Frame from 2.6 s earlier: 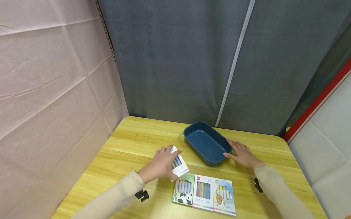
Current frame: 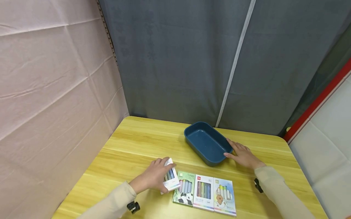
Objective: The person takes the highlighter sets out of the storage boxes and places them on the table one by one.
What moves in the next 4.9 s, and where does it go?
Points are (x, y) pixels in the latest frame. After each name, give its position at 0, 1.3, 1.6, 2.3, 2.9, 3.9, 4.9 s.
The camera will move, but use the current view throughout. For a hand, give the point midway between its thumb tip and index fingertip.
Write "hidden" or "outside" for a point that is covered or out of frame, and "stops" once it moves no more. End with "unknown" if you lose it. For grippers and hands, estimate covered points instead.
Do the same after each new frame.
white highlighter set box: (169, 175) (168, 182) (168, 182) (167, 184) stops
left hand: (172, 180) (170, 188) unknown

